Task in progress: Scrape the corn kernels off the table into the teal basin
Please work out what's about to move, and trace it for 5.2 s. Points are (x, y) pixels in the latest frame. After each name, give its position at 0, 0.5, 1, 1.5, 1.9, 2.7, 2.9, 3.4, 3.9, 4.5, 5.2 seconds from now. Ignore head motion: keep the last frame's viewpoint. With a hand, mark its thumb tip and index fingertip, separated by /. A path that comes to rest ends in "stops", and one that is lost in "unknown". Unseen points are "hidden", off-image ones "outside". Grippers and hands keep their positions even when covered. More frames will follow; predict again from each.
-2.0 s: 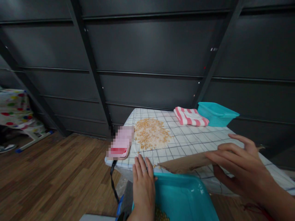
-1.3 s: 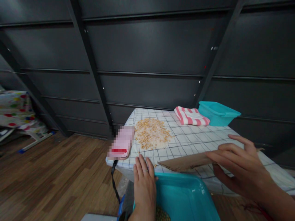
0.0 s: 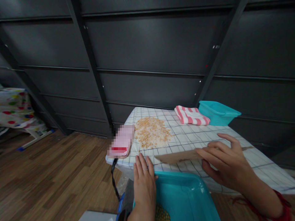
brown cardboard sheet: (196, 155) (192, 154) (192, 160) (192, 161) (190, 151) (191, 159) (189, 156) (186, 151) (186, 148) (179, 149) (176, 151)
teal basin with corn kernels: (178, 200) (176, 198) (176, 198) (176, 198) (176, 198) (176, 198) (176, 198) (175, 197) (174, 196) (164, 196) (160, 201)
left hand: (148, 174)/(147, 157) (149, 172)/(146, 156) (148, 173)/(148, 155) (148, 173)/(146, 156) (148, 173)/(149, 154) (151, 171)/(147, 156) (150, 171)/(146, 156) (150, 172)/(146, 158) (151, 172)/(143, 157) (137, 172)/(139, 157) (129, 176)/(137, 157)
right hand: (204, 156)/(196, 154) (198, 157)/(191, 156) (200, 161)/(192, 159) (203, 162)/(195, 160) (199, 156)/(190, 153) (205, 161)/(196, 159) (200, 159)/(190, 158) (193, 155)/(184, 154) (187, 152)/(180, 150) (179, 153)/(172, 149) (178, 153)/(171, 151)

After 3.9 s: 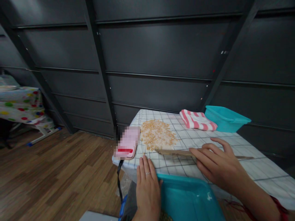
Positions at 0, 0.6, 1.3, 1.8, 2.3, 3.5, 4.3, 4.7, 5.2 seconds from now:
brown cardboard sheet: (196, 153) (189, 155) (186, 156) (209, 152) (220, 157) stops
teal basin with corn kernels: (182, 202) (172, 201) (168, 206) (166, 208) (167, 208) (162, 212) (163, 220) (167, 218) (166, 219)
left hand: (157, 175)/(150, 159) (144, 174)/(146, 160) (136, 178)/(144, 160) (145, 179)/(148, 160) (142, 179)/(146, 161) (133, 174)/(144, 158) (134, 187)/(141, 162) (127, 180)/(144, 162) (130, 185)/(144, 173)
right hand: (199, 158)/(190, 155) (190, 158)/(182, 154) (189, 158)/(182, 156) (224, 162)/(216, 156) (208, 175)/(200, 166) (185, 182)/(168, 168) (175, 192)/(160, 178) (181, 187)/(166, 177) (185, 188)/(172, 182)

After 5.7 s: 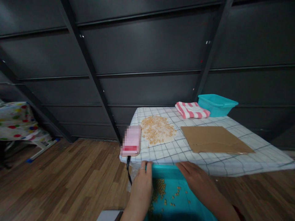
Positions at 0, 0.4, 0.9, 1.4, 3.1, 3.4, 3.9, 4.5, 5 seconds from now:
left hand: (142, 176)/(150, 164) (143, 166)/(148, 162) (143, 166)/(150, 159) (148, 165)/(153, 160) (146, 164)/(150, 152) stops
right hand: (190, 171)/(176, 167) (182, 166)/(176, 167) (181, 167)/(176, 168) (185, 165)/(176, 164) (204, 128)/(204, 125) (195, 135)/(190, 128) (176, 169)/(168, 153) (173, 170)/(165, 153) (172, 176)/(162, 153)

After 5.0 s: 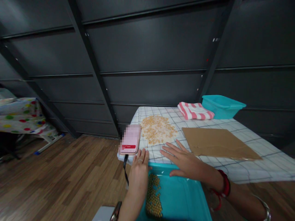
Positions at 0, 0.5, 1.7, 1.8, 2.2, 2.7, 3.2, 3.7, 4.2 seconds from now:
right hand: (168, 178)/(159, 153) (169, 172)/(163, 151) (168, 171)/(159, 155) (167, 171)/(159, 155) (171, 160)/(164, 145) (199, 131)/(197, 125) (179, 174)/(169, 146) (179, 173)/(168, 147) (202, 131)/(199, 126)

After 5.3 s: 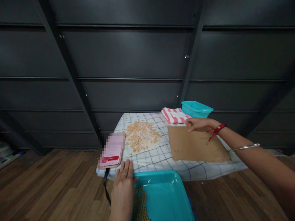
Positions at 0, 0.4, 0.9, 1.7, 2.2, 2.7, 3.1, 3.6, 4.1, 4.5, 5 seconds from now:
brown cardboard sheet: (191, 143) (191, 142) (184, 139) (172, 131) (174, 133) (178, 137) (182, 141) (181, 145) (184, 149) (181, 153) (183, 152)

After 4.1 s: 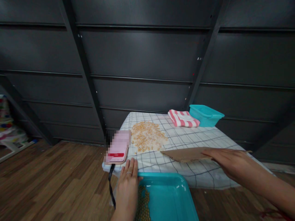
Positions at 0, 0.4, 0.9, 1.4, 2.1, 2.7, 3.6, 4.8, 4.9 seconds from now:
brown cardboard sheet: (199, 154) (198, 158) (200, 157) (198, 161) (195, 168) (196, 156) (190, 147) (188, 174) (188, 178)
right hand: (222, 158)/(200, 158) (224, 158)/(201, 158) (228, 160)/(203, 159) unknown

